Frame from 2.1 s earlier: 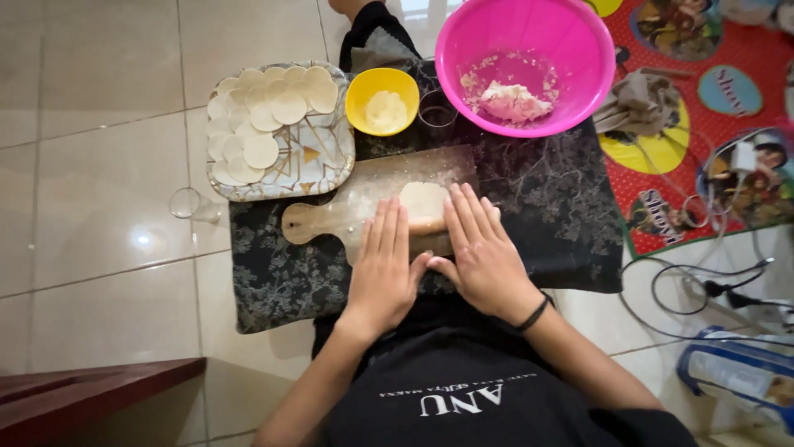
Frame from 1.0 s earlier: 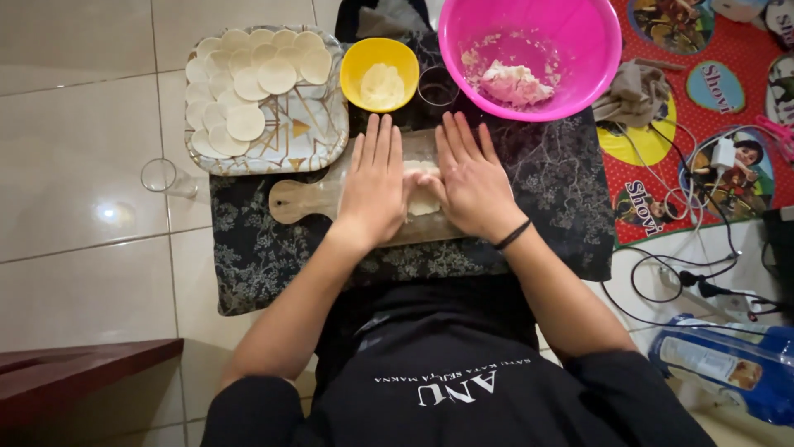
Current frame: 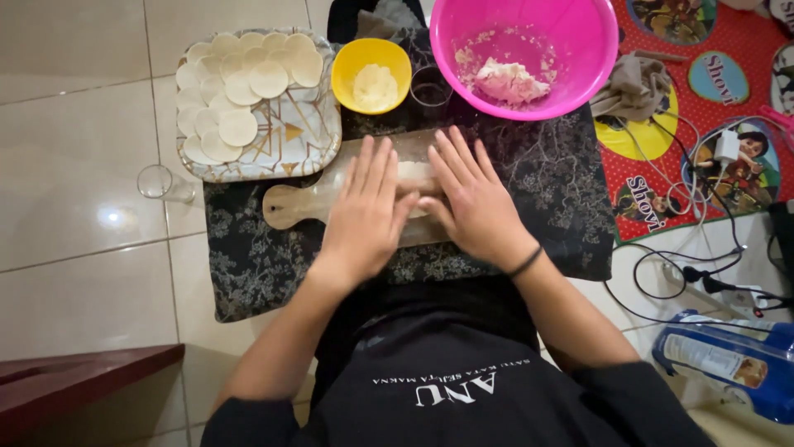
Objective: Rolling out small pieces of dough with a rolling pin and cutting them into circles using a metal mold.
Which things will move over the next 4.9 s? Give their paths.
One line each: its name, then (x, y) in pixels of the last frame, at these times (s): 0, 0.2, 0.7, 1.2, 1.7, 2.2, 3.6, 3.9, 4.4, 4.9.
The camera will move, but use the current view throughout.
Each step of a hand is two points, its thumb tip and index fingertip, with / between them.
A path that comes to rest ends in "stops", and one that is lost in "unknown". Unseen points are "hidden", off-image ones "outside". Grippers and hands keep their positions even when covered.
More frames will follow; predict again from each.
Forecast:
wooden rolling pin: (416, 186) (421, 188) (417, 185) (415, 165) (423, 193) (419, 188) (416, 177) (419, 200) (416, 179) (415, 175)
left hand: (416, 198)/(394, 152) (422, 225)/(403, 175) (423, 220)/(398, 171) (416, 181)/(394, 133) (429, 240)/(403, 185) (424, 229)/(398, 176) (416, 203)/(396, 154) (422, 252)/(398, 198) (416, 207)/(395, 156) (416, 193)/(394, 146)
right hand: (417, 204)/(432, 148) (417, 234)/(435, 173) (412, 231)/(432, 167) (408, 187)/(432, 129) (414, 248)/(440, 179) (409, 239)/(434, 170) (407, 210)/(432, 149) (408, 265)/(432, 190) (406, 217)/(430, 151) (408, 205)/(431, 143)

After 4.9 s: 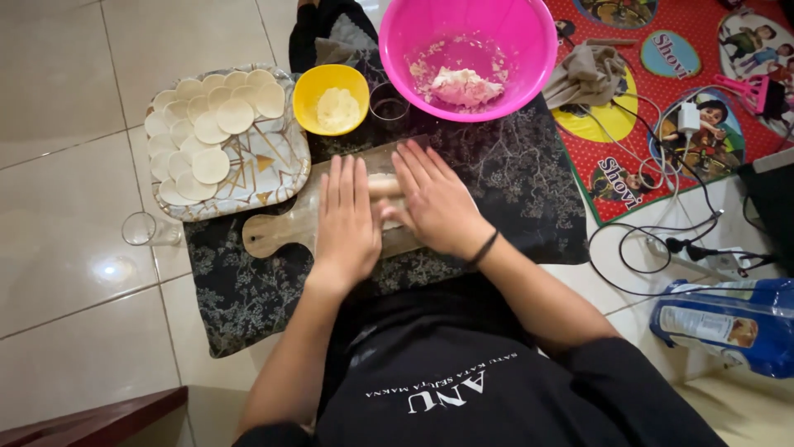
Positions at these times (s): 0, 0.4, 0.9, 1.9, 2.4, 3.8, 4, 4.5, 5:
wooden rolling pin: (386, 186) (390, 209) (385, 183) (392, 214) (386, 196) (388, 201) (393, 217) (389, 207) (387, 200)
left hand: (388, 204)/(362, 162) (399, 257)/(367, 209) (387, 197)/(358, 158) (402, 264)/(370, 214) (392, 220)/(367, 177) (393, 228)/(365, 188) (396, 259)/(369, 220) (390, 234)/(365, 199) (389, 219)/(361, 181)
right hand: (383, 216)/(397, 154) (386, 273)/(400, 198) (380, 209)/(393, 147) (390, 280)/(401, 203) (383, 230)/(394, 168) (385, 241)/(395, 175) (392, 281)/(399, 206) (385, 252)/(396, 182) (381, 233)/(394, 164)

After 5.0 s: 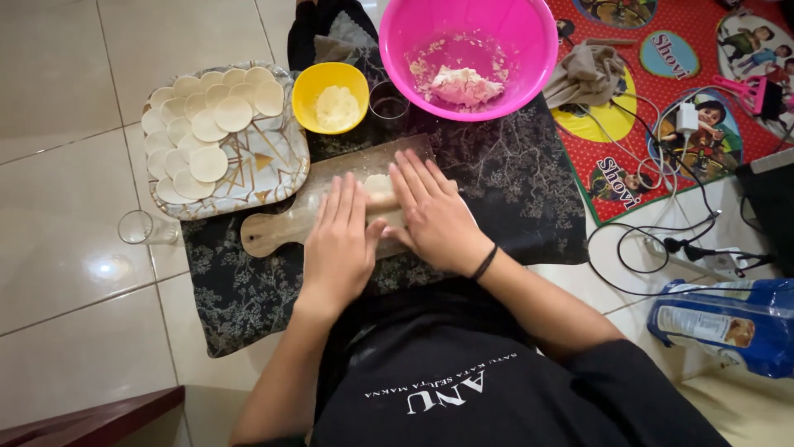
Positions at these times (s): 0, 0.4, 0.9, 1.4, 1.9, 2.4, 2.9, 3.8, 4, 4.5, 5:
wooden rolling pin: (387, 201) (395, 221) (386, 229) (398, 215) (481, 150) (481, 148) (479, 149) (487, 151) stops
round metal cutting mold: (388, 102) (388, 102) (388, 102) (388, 102) (388, 102) (388, 102) (388, 102) (388, 102) (391, 105) (392, 113) (388, 120)
left hand: (388, 220)/(361, 183) (399, 265)/(370, 226) (345, 217)/(344, 196) (343, 216)/(346, 196) (347, 216)/(349, 201) (350, 217)/(351, 205) (379, 225)/(360, 194) (409, 234)/(384, 177) stops
right hand: (380, 235)/(394, 166) (391, 286)/(402, 208) (410, 237)/(403, 223) (427, 216)/(420, 209) (509, 171)/(505, 155) (502, 167)/(499, 150) (482, 168)/(480, 158) (394, 152)/(385, 138) (398, 147)/(388, 140) (397, 145)/(389, 141) (402, 147)/(391, 154)

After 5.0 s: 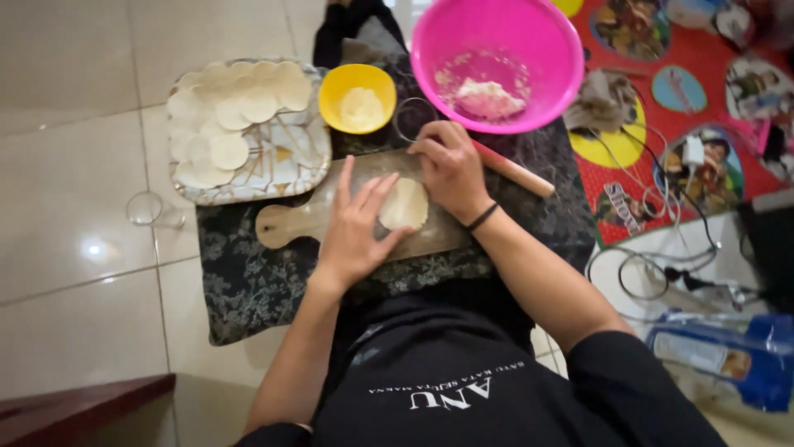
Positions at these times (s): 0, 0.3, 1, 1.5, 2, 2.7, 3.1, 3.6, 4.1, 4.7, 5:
round metal cutting mold: (416, 120) (410, 137) (398, 188) (405, 190) (408, 193) (393, 197) (389, 200) stops
left hand: (418, 231)/(398, 177) (412, 228)/(378, 161) (411, 226)/(387, 165) (439, 306)/(431, 300) (437, 328)/(442, 315) (391, 233)/(391, 219) (373, 231)/(375, 181) (390, 231)/(392, 174) (396, 235)/(393, 178) (396, 230)/(386, 180) (397, 228)/(386, 185)
right hand: (422, 149)/(411, 154) (423, 162)/(410, 167) (410, 206)/(406, 212) (426, 194)/(426, 192) (434, 189)/(431, 188) (405, 202)/(393, 173) (390, 215)/(368, 177) (401, 226)/(367, 183) (403, 228)/(367, 184) (414, 206)/(370, 202) (401, 220)/(390, 202)

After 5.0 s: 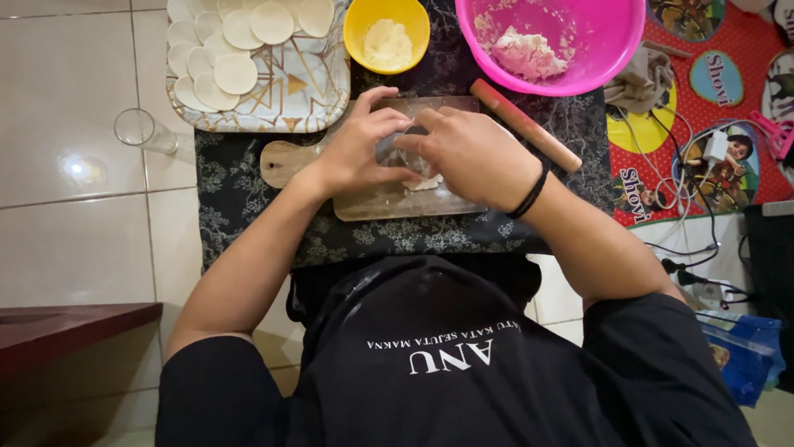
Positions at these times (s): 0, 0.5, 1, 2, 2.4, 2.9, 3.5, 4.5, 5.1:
left hand: (420, 183)/(414, 134) (423, 181)/(412, 134) (428, 186)/(417, 130) (426, 184)/(419, 127) (425, 185)/(419, 124) (424, 185)/(423, 121) (423, 185)/(422, 103) (416, 189)/(417, 105) (423, 195)/(416, 97)
right hand: (427, 175)/(419, 153) (434, 176)/(414, 149) (430, 175)/(413, 144) (438, 163)/(419, 143) (436, 167)/(417, 145) (426, 174)/(421, 147) (423, 171)/(418, 140) (408, 133)/(420, 131) (429, 185)/(409, 139)

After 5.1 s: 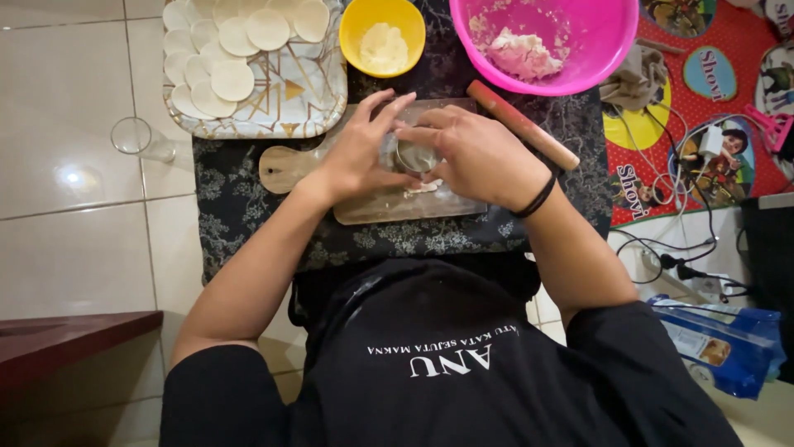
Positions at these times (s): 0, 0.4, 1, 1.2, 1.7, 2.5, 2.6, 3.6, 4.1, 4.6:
round metal cutting mold: (416, 151) (417, 144) (425, 148) (443, 146) (443, 82) (451, 51) (450, 52) (442, 68) stops
flat round piece of dough: (417, 159) (417, 159) (417, 159) (417, 159) (417, 159) (417, 159) (422, 159) (381, 106) (339, 85) (256, 72)
left hand: (421, 193)/(413, 95) (416, 185)/(413, 92) (419, 180)/(418, 94) (419, 186)/(422, 107) (421, 168)/(414, 131) (417, 152)/(415, 142) (417, 151)/(414, 146) (372, 92)/(369, 64) (334, 83)/(326, 67) (239, 69)/(231, 50)
right hand: (428, 183)/(407, 137) (421, 176)/(409, 124) (403, 174)/(434, 116) (417, 169)/(458, 118) (428, 110)/(439, 102) (449, 81)/(446, 73) (449, 85)/(445, 76) (434, 122)/(438, 101) (345, 83)/(350, 73) (272, 50)/(263, 40)

